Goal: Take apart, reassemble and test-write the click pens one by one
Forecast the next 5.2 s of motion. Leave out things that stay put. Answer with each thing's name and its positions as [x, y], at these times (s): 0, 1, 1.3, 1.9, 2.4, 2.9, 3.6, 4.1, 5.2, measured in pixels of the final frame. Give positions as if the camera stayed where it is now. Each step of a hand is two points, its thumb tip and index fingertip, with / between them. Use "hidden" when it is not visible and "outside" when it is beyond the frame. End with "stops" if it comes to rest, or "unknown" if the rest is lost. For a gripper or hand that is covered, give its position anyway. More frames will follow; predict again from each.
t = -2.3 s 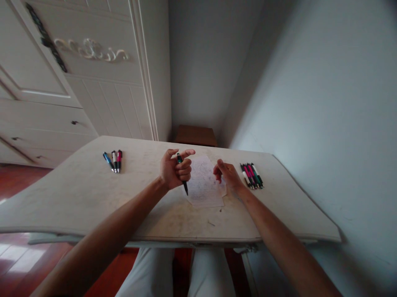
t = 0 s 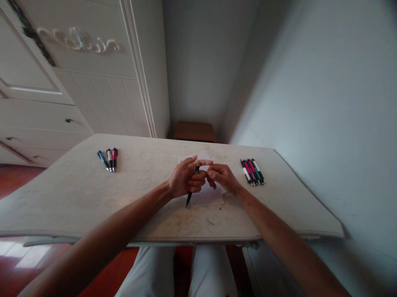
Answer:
green click pen: [192, 186] [193, 188] [193, 188] [193, 188] [191, 182] [192, 177] [195, 175] [192, 168] [207, 170]
left hand: [199, 157]/[212, 164] [199, 158]/[211, 164] [199, 158]/[211, 164] [201, 163]/[211, 164] [193, 160]/[202, 156] [191, 154]/[200, 155] [197, 158]/[201, 156] [193, 153]/[194, 151] [196, 152]/[201, 152]
right hand: [207, 172]/[211, 181] [208, 171]/[210, 182] [208, 171]/[211, 182] [208, 170]/[210, 181] [209, 166]/[210, 177] [209, 166]/[210, 177] [212, 164]/[207, 168] [208, 166]/[206, 166] [207, 167]/[205, 150]

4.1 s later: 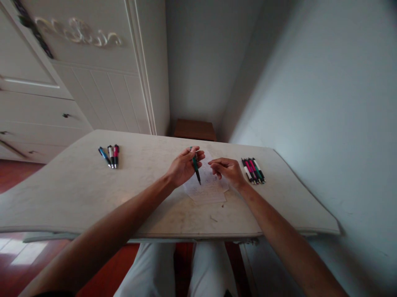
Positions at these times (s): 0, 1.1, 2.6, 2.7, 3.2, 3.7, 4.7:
green click pen: [195, 166] [210, 168] [221, 158] stops
left hand: [196, 151]/[197, 149] [200, 150]/[204, 150] [202, 158]/[200, 159] [201, 159]/[200, 159] [196, 163]/[196, 157] [199, 171]/[198, 160] [201, 174]/[201, 166]
right hand: [211, 164]/[208, 164] [210, 165]/[208, 148] [221, 153]/[225, 143] [221, 153]/[225, 144] [222, 153]/[224, 152] [219, 155]/[218, 153] [216, 156]/[214, 159]

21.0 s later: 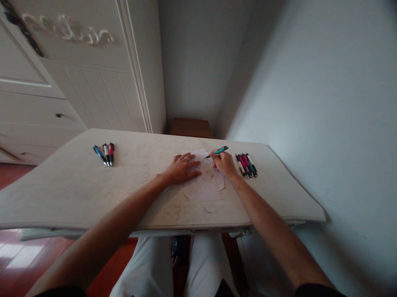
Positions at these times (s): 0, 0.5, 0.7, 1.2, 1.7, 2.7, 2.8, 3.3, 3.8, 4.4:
green click pen: [217, 153] [218, 152] [218, 151] [219, 151] [220, 151] [226, 148] [224, 148] [218, 150] [219, 150] [213, 153]
right hand: [210, 152]/[210, 156] [211, 152]/[211, 154] [212, 152]/[212, 153] [213, 151]/[213, 153] [213, 151]/[214, 154] [224, 143]/[221, 152] [222, 144]/[219, 152] [217, 148]/[225, 140] [217, 149]/[226, 139] [210, 154]/[219, 140]

